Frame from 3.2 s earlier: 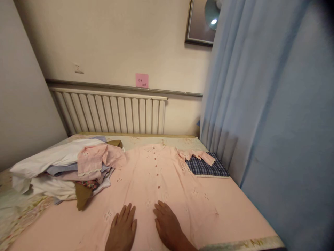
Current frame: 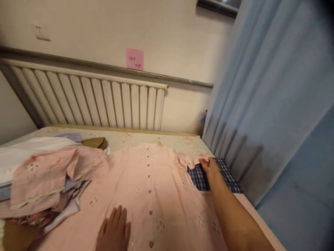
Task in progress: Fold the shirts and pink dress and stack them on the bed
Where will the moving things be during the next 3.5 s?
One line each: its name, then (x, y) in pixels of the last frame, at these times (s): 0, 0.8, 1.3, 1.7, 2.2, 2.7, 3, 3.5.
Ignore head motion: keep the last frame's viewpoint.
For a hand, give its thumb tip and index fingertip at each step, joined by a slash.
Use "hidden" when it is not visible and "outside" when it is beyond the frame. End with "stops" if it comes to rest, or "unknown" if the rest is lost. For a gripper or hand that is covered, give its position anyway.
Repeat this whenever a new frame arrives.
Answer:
pink buttoned dress: hidden (133, 215) (126, 212) (133, 212) (140, 225) (128, 240) (128, 237) (130, 226)
left hand: (127, 226)/(126, 211) (127, 227)/(126, 211) (126, 227)/(127, 212) (123, 227)/(125, 213) stops

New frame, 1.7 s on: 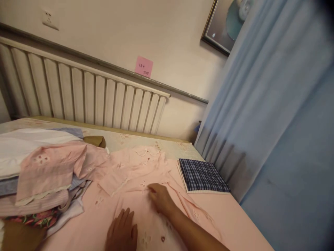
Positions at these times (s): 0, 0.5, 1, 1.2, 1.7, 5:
pink buttoned dress: (146, 208) (149, 222) (149, 229) (149, 227) (145, 219) (143, 203)
right hand: (151, 193)/(146, 188) (215, 226)/(211, 221) (211, 229)/(219, 236) outside (168, 198)/(168, 200) (167, 157)/(169, 156)

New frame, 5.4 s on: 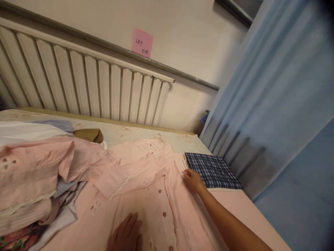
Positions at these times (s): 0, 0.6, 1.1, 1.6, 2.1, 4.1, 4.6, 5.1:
pink buttoned dress: (149, 208) (151, 222) (151, 227) (149, 231) (147, 233) hidden hidden (141, 205)
right hand: (185, 174)/(184, 171) (212, 245)/outside outside outside outside (184, 244)/(178, 225) stops

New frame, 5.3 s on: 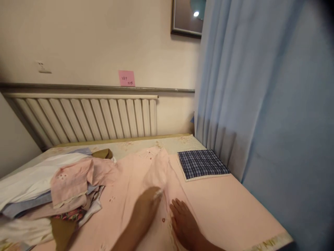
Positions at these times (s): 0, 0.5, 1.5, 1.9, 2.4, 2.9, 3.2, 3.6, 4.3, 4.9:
pink buttoned dress: (141, 195) (144, 199) (143, 195) (144, 197) (144, 200) (147, 202) (148, 202) (149, 202) (147, 200) (146, 199)
left hand: (159, 195)/(163, 193) (169, 213)/(172, 218) (115, 178)/(114, 182) (164, 214)/(167, 207) (171, 237)/(172, 222) (173, 235)/(180, 228) (178, 240)/(183, 233) (178, 231)/(176, 218) (172, 234)/(174, 217) (172, 235)/(173, 217)
right hand: (173, 218)/(169, 206) (174, 217)/(169, 204) (175, 217)/(171, 205) (175, 217)/(170, 205) (176, 219)/(171, 201) (200, 209)/(194, 208) (200, 219)/(194, 212) (201, 219)/(194, 213) (180, 187)/(177, 187) (178, 187)/(175, 181)

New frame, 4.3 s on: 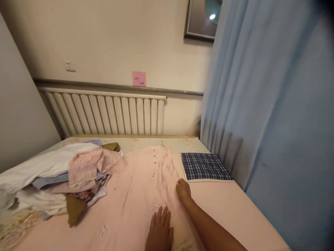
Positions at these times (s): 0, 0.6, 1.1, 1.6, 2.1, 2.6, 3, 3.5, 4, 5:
pink buttoned dress: (148, 193) (147, 192) (147, 197) (147, 197) (147, 197) (147, 197) (147, 197) (148, 201) stops
left hand: (168, 227)/(171, 212) (168, 228)/(171, 212) (169, 229)/(171, 211) (169, 229)/(171, 214) (163, 244)/(165, 223) (129, 241)/(126, 223) (109, 242)/(107, 225) (82, 247)/(83, 245) (82, 250)/outside (87, 241)/(87, 247)
right hand: (180, 185)/(177, 185) (178, 184)/(176, 179) (165, 199)/(162, 190) (175, 225)/(169, 214) (176, 228)/(170, 216) stops

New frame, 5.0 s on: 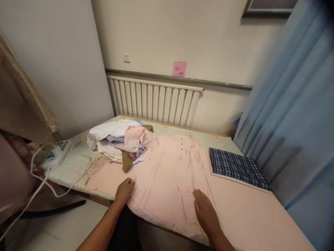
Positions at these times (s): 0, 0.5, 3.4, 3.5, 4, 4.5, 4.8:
pink buttoned dress: (173, 176) (173, 176) (172, 168) (175, 167) (182, 169) (183, 172) (186, 176)
left hand: (133, 183)/(133, 186) (135, 181)/(134, 183) (145, 173)/(151, 171) (147, 173)/(153, 170) (162, 181)/(165, 179) (168, 200)/(177, 196) (155, 171)/(156, 173)

